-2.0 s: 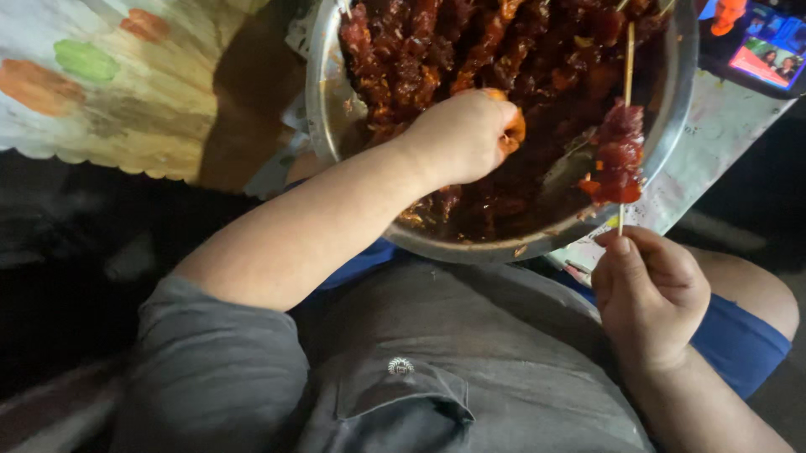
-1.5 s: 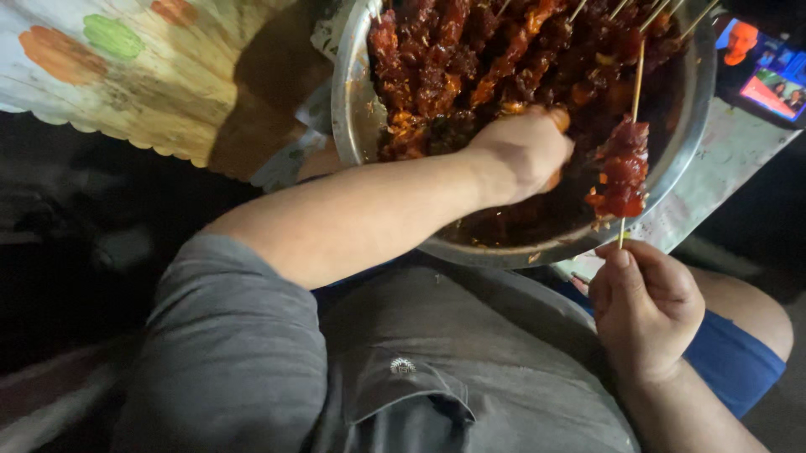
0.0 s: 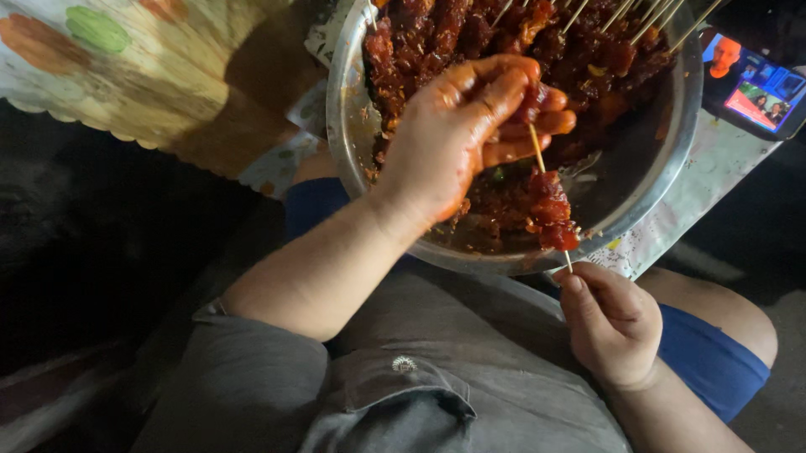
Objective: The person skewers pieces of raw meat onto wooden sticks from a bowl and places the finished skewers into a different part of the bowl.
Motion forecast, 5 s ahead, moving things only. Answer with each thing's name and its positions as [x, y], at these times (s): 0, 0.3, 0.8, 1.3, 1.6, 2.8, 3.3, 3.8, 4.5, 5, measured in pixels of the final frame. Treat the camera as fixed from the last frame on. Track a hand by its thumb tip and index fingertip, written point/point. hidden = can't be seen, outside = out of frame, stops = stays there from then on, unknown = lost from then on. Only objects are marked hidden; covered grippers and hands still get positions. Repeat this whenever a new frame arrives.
wooden skewer loaded with red meat: [549, 195] [548, 203] [555, 215] [552, 200] [587, 178] [639, 166] [634, 172] [651, 168] [643, 174] [537, 188]
dark red meat piece: [530, 101] [524, 129] [543, 161] [546, 159] [583, 137] [645, 118] [638, 125] [659, 121] [651, 128] [526, 154]
small red meat piece: hidden hidden hidden hidden hidden hidden hidden hidden [549, 149] [489, 93]
left hand: [505, 79]/[535, 75] [520, 107]/[541, 103] [551, 166]/[567, 164] [540, 153]/[557, 141] [494, 119]/[492, 90] [423, 173]/[433, 160] [488, 206]/[483, 208] [458, 174]/[468, 170] [544, 157]/[546, 144] [468, 77]/[494, 71]
right hand: [571, 286]/[563, 275] [574, 287]/[564, 278] [573, 291]/[562, 284] [575, 287]/[564, 279] [596, 277]/[586, 272] [632, 274]/[618, 274] [629, 278]/[616, 275] [640, 275]/[627, 274] [638, 281]/[627, 275] [571, 281]/[562, 270]

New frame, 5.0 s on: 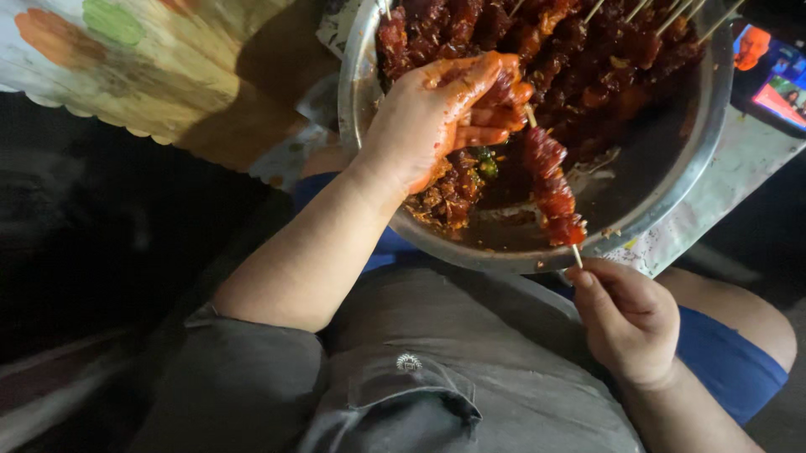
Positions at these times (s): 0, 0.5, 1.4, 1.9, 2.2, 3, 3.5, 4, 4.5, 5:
wooden skewer loaded with red meat: [552, 186] [543, 184] [549, 188] [555, 187] [551, 188] [572, 168] [564, 162] [564, 166] [558, 173] [556, 172]
small red meat piece: [506, 88] [522, 109] [544, 137] [552, 129] [549, 140] [566, 104] [560, 99] [553, 100] [551, 111] [544, 109]
left hand: [486, 71]/[512, 65] [514, 96]/[525, 90] [542, 130]/[551, 119] [522, 125]/[533, 123] [532, 130]/[537, 134] [574, 198]/[587, 174] [575, 217]/[593, 186] [567, 172]/[583, 154] [565, 197]/[576, 184] [559, 180]/[578, 162]

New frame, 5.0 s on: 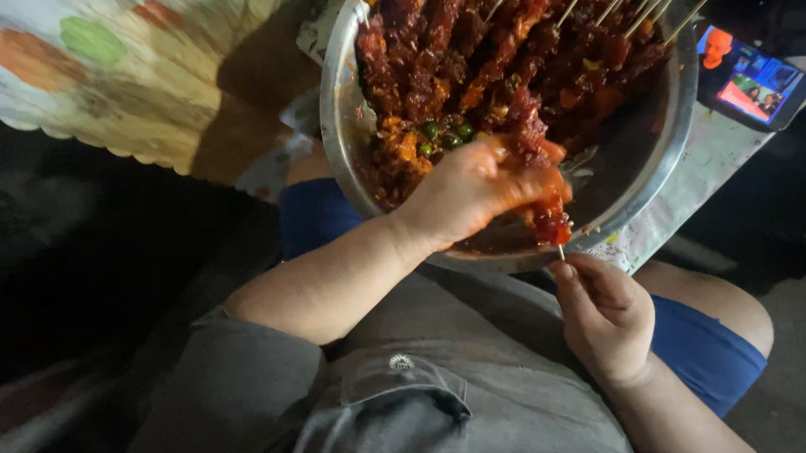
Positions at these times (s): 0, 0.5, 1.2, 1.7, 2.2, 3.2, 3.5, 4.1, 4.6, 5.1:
wooden skewer loaded with red meat: [539, 170] [535, 173] [569, 160] [598, 128] [630, 94] stops
thin wooden skewer: hidden hidden hidden hidden hidden hidden hidden [595, 205] [568, 192] [567, 186]
orange marinated meat piece: hidden hidden hidden hidden hidden hidden hidden [434, 121] [484, 125] [487, 109]
small red meat piece: [525, 107] [520, 113] [554, 98] hidden hidden hidden hidden hidden hidden hidden
left hand: [541, 178]/[560, 160] [534, 166]/[544, 152] [518, 162]/[507, 93] [503, 132]/[496, 85] [493, 163]/[488, 138] [449, 83]/[440, 37] [405, 122]/[410, 118] [441, 137]/[430, 124] [473, 120]/[490, 76] [478, 116]/[496, 104]
right hand: [561, 272]/[559, 262] [560, 277]/[557, 267] [600, 268]/[596, 259] unknown

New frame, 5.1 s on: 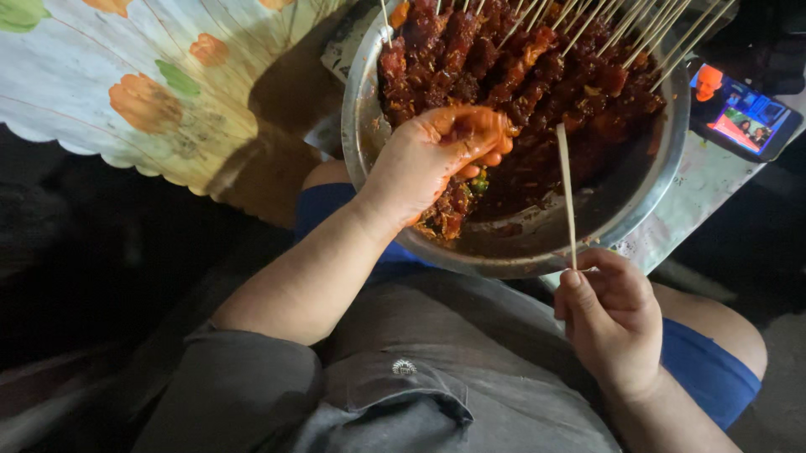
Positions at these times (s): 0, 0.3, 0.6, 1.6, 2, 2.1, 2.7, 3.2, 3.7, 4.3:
thin wooden skewer: [568, 204] [538, 208] [522, 212] [536, 212] [535, 211] [528, 211] [538, 221] [553, 208] [542, 209] [527, 213]
orange marinated meat piece: [494, 128] [493, 142] [489, 139] [511, 149] [518, 149] [504, 149] [519, 171] [550, 179] [530, 166] [508, 169]
left hand: [486, 134]/[502, 125] [484, 117]/[503, 119] [475, 102]/[502, 115] [489, 127]/[520, 141] [496, 129]/[524, 136] [487, 130]/[511, 134] [510, 172]/[536, 168] [529, 181]/[552, 167] [509, 145]/[537, 129] [487, 128]/[524, 140]
right hand: [572, 277]/[568, 258] [555, 277]/[551, 266] [546, 285]/[544, 275] [551, 281]/[551, 268] [552, 285]/[551, 271] [551, 286]/[550, 271] [549, 285]/[552, 275] [553, 277]/[553, 266] [547, 278]/[550, 266] [544, 283]/[544, 274]

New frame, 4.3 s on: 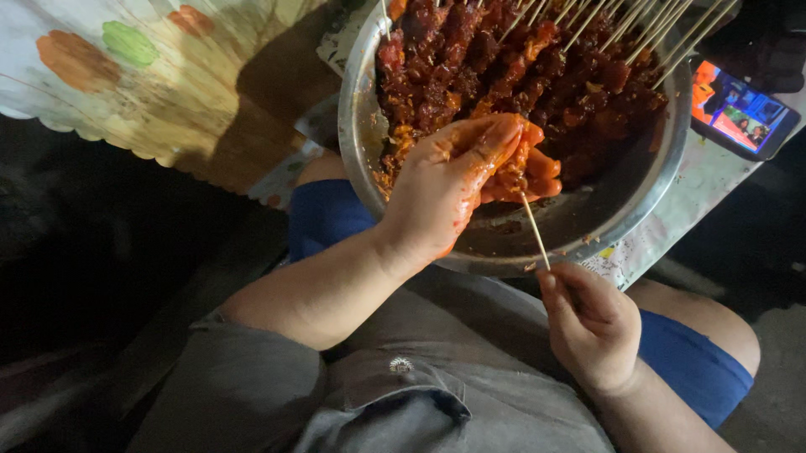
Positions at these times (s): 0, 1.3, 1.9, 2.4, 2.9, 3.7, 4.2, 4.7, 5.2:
thin wooden skewer: [529, 211] [539, 218] [548, 214] [538, 215] [539, 215] [535, 231] [536, 240] [529, 243] [543, 220]
orange marinated meat piece: [515, 167] [520, 169] [532, 170] [522, 168] [525, 167] [525, 198] [530, 211] [524, 211] [535, 193]
left hand: [495, 125]/[531, 138] [499, 128]/[536, 150] [518, 145]/[547, 147] [503, 131]/[526, 127] [509, 143]/[535, 129] [526, 172]/[539, 178] [532, 193]/[538, 202] [527, 192]/[530, 199] [527, 167]/[540, 174]
right hand: [546, 282]/[546, 273] [554, 287]/[552, 274] [555, 283]/[558, 273] [549, 288]/[547, 274] [548, 287]/[547, 277] [551, 301]/[548, 290] [569, 312]/[552, 313] [550, 310]/[541, 307] [558, 296]/[561, 286]

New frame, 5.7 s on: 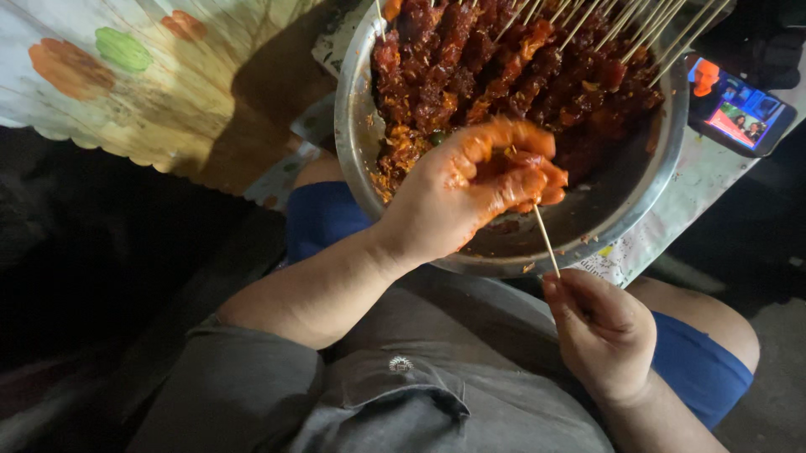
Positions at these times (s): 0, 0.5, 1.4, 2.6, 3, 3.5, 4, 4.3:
thin wooden skewer: [540, 220] [539, 219] [534, 219] [530, 216] [538, 188] [538, 196] [555, 193] [552, 196]
orange marinated meat piece: [530, 177] [515, 179] [519, 174] [525, 177] [547, 199] [538, 207] [550, 198] [549, 200]
left hand: [517, 167]/[536, 146] [483, 129]/[525, 137] [487, 131]/[515, 120] [515, 149]/[545, 173] [545, 178]/[568, 183] [531, 200]/[548, 155] [453, 148]/[457, 131] [449, 195]/[465, 189]
right hand: [550, 289]/[557, 279] [548, 286]/[554, 280] [545, 291]/[552, 279] [542, 286]/[539, 278] [546, 269]/[539, 264] [557, 276]/[545, 270] [574, 278]/[560, 273] [572, 281]/[559, 275]

